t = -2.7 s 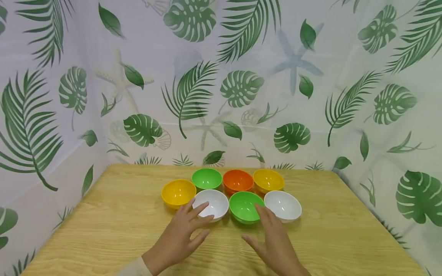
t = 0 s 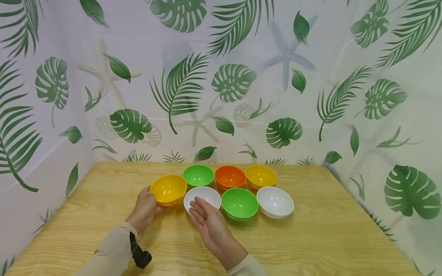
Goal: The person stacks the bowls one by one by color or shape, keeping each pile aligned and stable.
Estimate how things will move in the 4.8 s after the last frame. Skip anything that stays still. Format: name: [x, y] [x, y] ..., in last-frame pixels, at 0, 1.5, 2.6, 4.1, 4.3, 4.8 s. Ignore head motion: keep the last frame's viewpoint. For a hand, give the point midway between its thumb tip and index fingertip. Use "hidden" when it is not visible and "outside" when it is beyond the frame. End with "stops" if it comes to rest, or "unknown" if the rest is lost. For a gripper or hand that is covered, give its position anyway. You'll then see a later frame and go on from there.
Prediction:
yellow plastic bowl: [168, 190] [179, 187] [195, 189] [222, 206] [226, 210] [231, 218]
left hand: [165, 186] [173, 179] [187, 182] [215, 198] [218, 201] [224, 209]
right hand: [207, 193] [209, 186] [215, 185] [239, 203] [244, 205] [249, 212]

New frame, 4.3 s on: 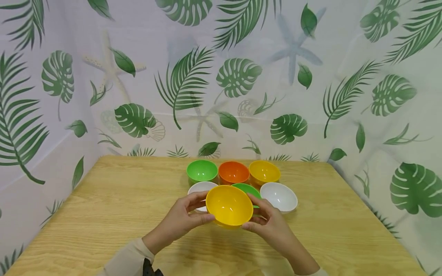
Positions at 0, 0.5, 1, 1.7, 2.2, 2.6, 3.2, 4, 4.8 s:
yellow plastic bowl: [229, 206] [234, 214] [230, 226] [228, 234] stops
left hand: [222, 197] [227, 205] [224, 214] [224, 221] [223, 224] [223, 225] [221, 225] [222, 205] [249, 181]
right hand: [248, 201] [253, 209] [251, 218] [247, 226] [246, 227] [246, 227] [247, 226] [259, 224] [285, 182]

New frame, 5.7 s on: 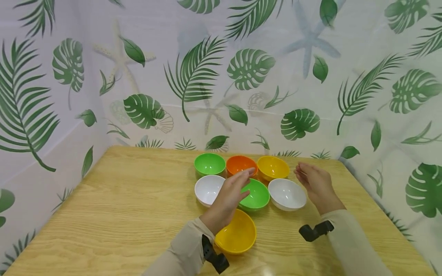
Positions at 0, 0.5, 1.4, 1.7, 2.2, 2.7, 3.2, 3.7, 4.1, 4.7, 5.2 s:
yellow plastic bowl: [274, 169] [274, 169] [274, 169] [273, 168] [273, 168] [272, 168] [273, 168] [277, 166] [282, 165] [283, 162] [280, 162]
left hand: [256, 167] [258, 169] [262, 174] [263, 173] [258, 173] [258, 175] [255, 176] stops
right hand: [299, 161] [296, 158] [293, 167] [290, 168] [288, 168] [288, 173] [289, 170] [293, 166] [298, 166] [299, 163] [296, 161]

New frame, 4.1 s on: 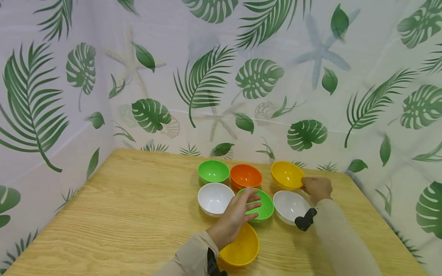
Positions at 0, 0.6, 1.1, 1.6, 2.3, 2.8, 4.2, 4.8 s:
yellow plastic bowl: [288, 176] [290, 173] [288, 173] [285, 179] [277, 192] [277, 196] [277, 197] [275, 200]
right hand: [304, 177] [305, 173] [302, 172] [300, 176] [291, 185] [290, 187] [286, 193] [285, 196]

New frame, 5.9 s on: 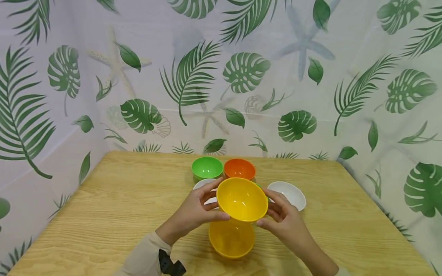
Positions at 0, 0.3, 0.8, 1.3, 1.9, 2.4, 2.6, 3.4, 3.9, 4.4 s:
yellow plastic bowl: [242, 200] [240, 203] [235, 212] [233, 220] [233, 228] [232, 231] stops
left hand: [235, 188] [233, 192] [230, 200] [228, 210] [227, 219] [229, 222] [229, 222] [227, 222] [227, 222] [224, 214]
right hand: [261, 197] [259, 200] [254, 209] [252, 216] [251, 221] [250, 224] [249, 225] [250, 225] [250, 223] [252, 216]

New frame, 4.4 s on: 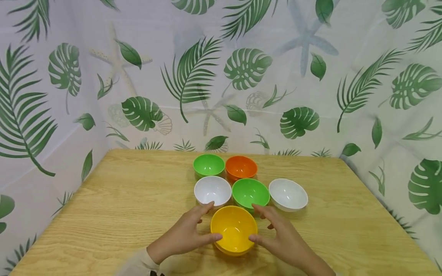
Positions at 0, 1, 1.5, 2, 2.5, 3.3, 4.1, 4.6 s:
white plastic bowl: [213, 192] [213, 192] [213, 192] [213, 192] [212, 193] [210, 188] [214, 181] [218, 181]
left hand: [226, 211] [206, 174] [200, 171] [203, 178] [208, 180] [204, 176] [207, 170] [211, 169]
right hand: [254, 213] [260, 187] [255, 186] [254, 184] [257, 182] [255, 182] [253, 178] [247, 181]

